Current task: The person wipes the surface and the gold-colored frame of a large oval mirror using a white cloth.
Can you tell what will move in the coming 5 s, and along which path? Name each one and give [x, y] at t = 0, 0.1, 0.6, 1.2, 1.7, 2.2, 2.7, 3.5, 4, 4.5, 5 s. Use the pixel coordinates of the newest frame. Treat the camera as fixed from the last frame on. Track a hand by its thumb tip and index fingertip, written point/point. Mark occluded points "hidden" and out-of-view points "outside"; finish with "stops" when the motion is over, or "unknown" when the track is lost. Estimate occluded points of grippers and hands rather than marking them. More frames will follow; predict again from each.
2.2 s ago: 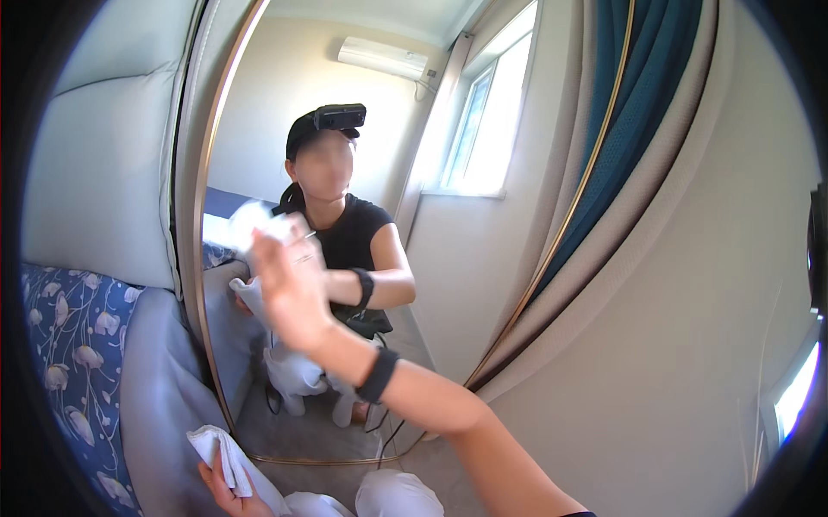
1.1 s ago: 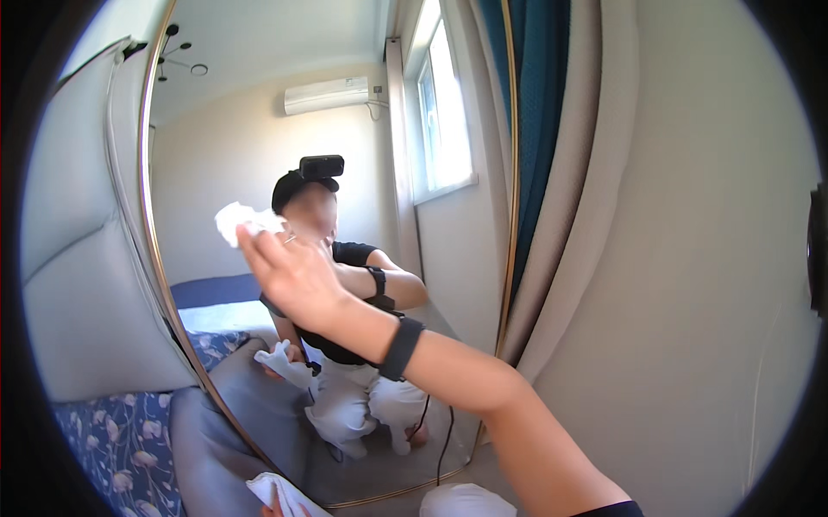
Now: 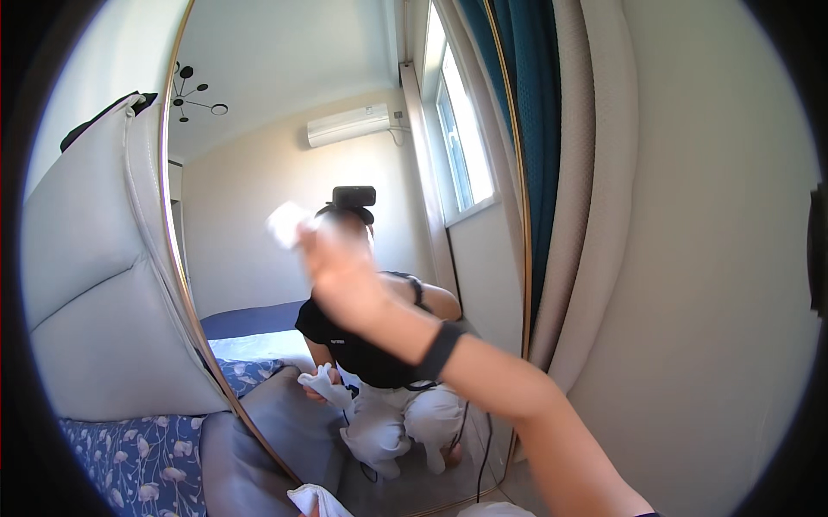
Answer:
folded white terry cloth: [316, 503] [315, 500] [324, 514] outside outside outside outside outside outside outside outside
thin white wipe: [291, 225] [395, 163] [396, 140] [369, 452] [271, 216] [280, 407] [312, 377] [345, 447] [342, 390] [380, 286] [235, 339]
left hand: outside/[316, 502] outside/[316, 501] outside/[313, 504] outside/[314, 514] outside outside outside outside outside outside outside
right hand: [319, 263]/[309, 234] [405, 209]/[407, 176] [399, 154]/[396, 125] [391, 465]/[360, 460] [290, 227]/[272, 203] [306, 427]/[274, 414] [336, 387]/[308, 377] [350, 450]/[331, 440] [357, 383]/[344, 384] [392, 312]/[385, 301] [268, 353]/[245, 342]

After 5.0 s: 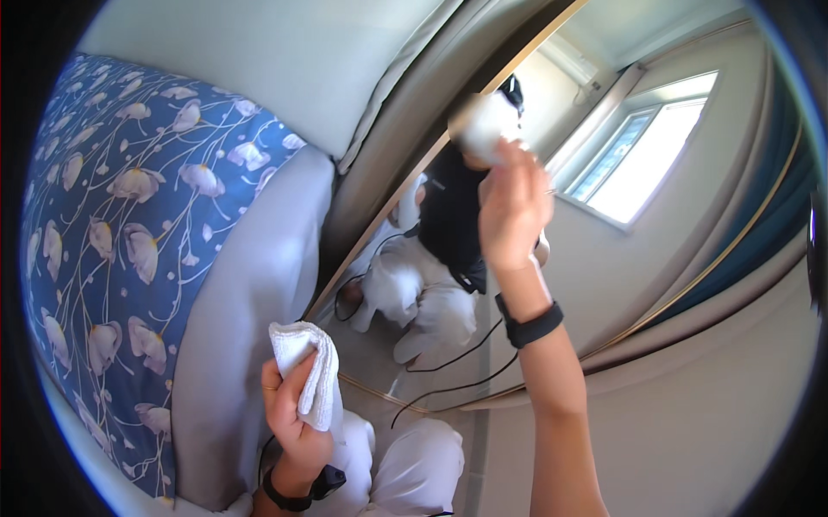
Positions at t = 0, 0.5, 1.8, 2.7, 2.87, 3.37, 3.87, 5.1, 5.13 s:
folded white terry cloth: [310, 371] [294, 384] [309, 379] [300, 380] [304, 378] [295, 378] [320, 376] [320, 386] [317, 386]
thin white wipe: [489, 129] [312, 318] [395, 307] [435, 292] [448, 283] [401, 347] [562, 263] [415, 388] [415, 387]
left hand: [325, 389]/[314, 356] [308, 395]/[289, 364] [312, 383]/[298, 354] [304, 380]/[279, 348] [311, 377]/[281, 349] [300, 375]/[267, 346] [327, 378]/[296, 345] [326, 386]/[293, 353] [323, 387]/[292, 354]
right hand: [505, 172]/[506, 145] [332, 340]/[327, 327] [416, 331]/[410, 310] [449, 320]/[455, 299] [454, 322]/[459, 303] [420, 368]/[417, 354] [556, 290]/[568, 275] [423, 397]/[418, 385] [422, 398]/[417, 386]

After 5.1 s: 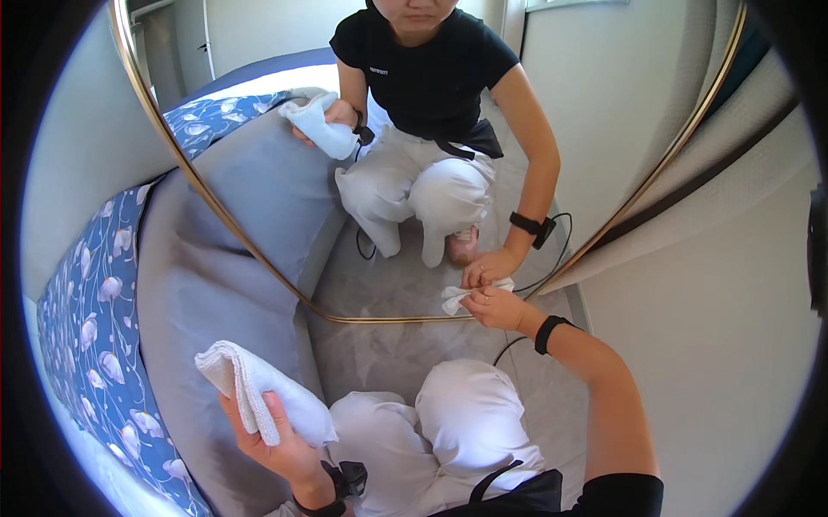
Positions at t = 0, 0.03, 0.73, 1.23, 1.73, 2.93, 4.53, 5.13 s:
folded white terry cloth: [265, 392] [263, 393] [269, 396] [257, 414] [276, 400] [395, 354] [496, 321] [403, 323]
thin white wipe: [461, 304] [460, 303] [398, 68] [405, 285] [413, 304] [338, 319] [243, 370] [259, 398]
left hand: [262, 393]/[229, 371] [261, 395]/[228, 374] [275, 401]/[249, 377] [266, 420]/[241, 397] [287, 407]/[257, 379] [394, 375]/[382, 343] [279, 394]/[265, 376] [301, 417]/[283, 402]
right hand: [475, 310]/[461, 300] [475, 311]/[461, 300] [426, 125]/[415, 78] [432, 300]/[414, 289] [432, 314]/[417, 296] [419, 389]/[392, 360] [492, 330]/[488, 323] [403, 333]/[402, 328]

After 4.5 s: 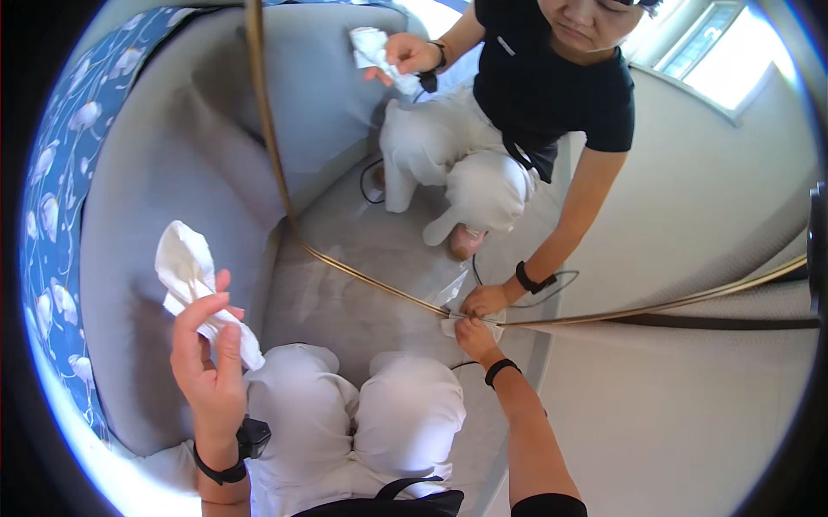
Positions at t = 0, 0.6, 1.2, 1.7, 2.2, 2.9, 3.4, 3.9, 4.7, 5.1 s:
folded white terry cloth: [466, 328] [378, 285] [323, 220] [334, 104] [349, 250] [487, 340] [473, 334] [492, 350] [505, 363] [509, 364]
thin white wipe: [194, 278] [200, 320] [159, 323] [148, 328] [152, 328] [206, 257] [331, 74] [311, 185] [306, 240] [311, 255]
left hand: [226, 326]/[218, 297] [242, 365]/[228, 342] [198, 374]/[181, 352] [181, 375]/[164, 358] [182, 386]/[168, 365] [219, 296]/[186, 263] [301, 88]/[311, 81] [289, 196]/[298, 185] [295, 251]/[301, 238] [304, 261]/[308, 250]
right hand: [459, 334]/[457, 326] [373, 295]/[374, 290] [319, 232]/[306, 214] [374, 140]/[323, 88] [352, 269]/[341, 251] [486, 345]/[485, 340] [493, 350]/[486, 328] [513, 367]/[508, 345] [522, 380]/[518, 358] [522, 380]/[521, 359]

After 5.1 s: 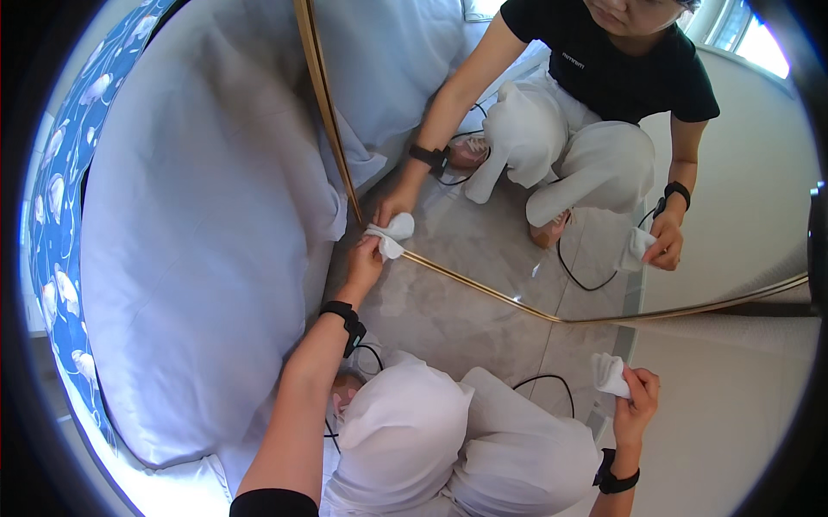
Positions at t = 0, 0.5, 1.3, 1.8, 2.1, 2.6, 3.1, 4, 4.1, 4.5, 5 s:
thin white wipe: [386, 242] [463, 285] [341, 136] [413, 77] [408, 71] [441, 241] [402, 202] [406, 255] [413, 244] [537, 0] [534, 187]
left hand: [377, 248]/[382, 236] [450, 289]/[456, 287] [308, 170]/[294, 172] [394, 138]/[379, 84] [411, 109]/[392, 74] [439, 251]/[438, 246] [391, 211]/[400, 208] [409, 266]/[412, 262] [408, 254]/[411, 250] [477, 31]/[500, 11] [539, 216]/[557, 205]

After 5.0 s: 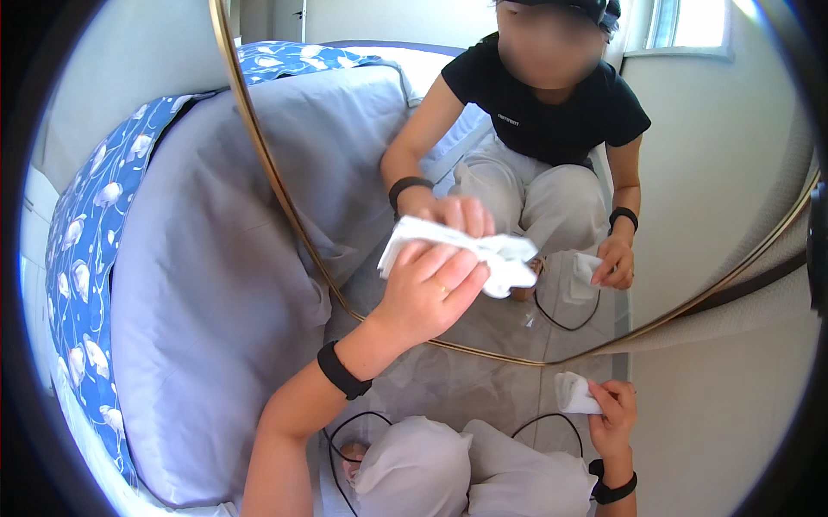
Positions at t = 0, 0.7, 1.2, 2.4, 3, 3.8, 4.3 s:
thin white wipe: [459, 258] [428, 327] [518, 177] [442, 276] [477, 288] [469, 300] [494, 319]
left hand: [470, 280]/[479, 269] [412, 336]/[415, 333] [485, 207]/[507, 194] [437, 284]/[442, 280] [460, 300]/[472, 289] [455, 307]/[460, 299] [483, 324]/[488, 316]
right hand: [595, 410]/[591, 386] [601, 413]/[599, 390] [597, 409]/[593, 385] [590, 404]/[584, 382] [588, 400]/[581, 377] [585, 406]/[576, 383] [584, 403]/[574, 382]

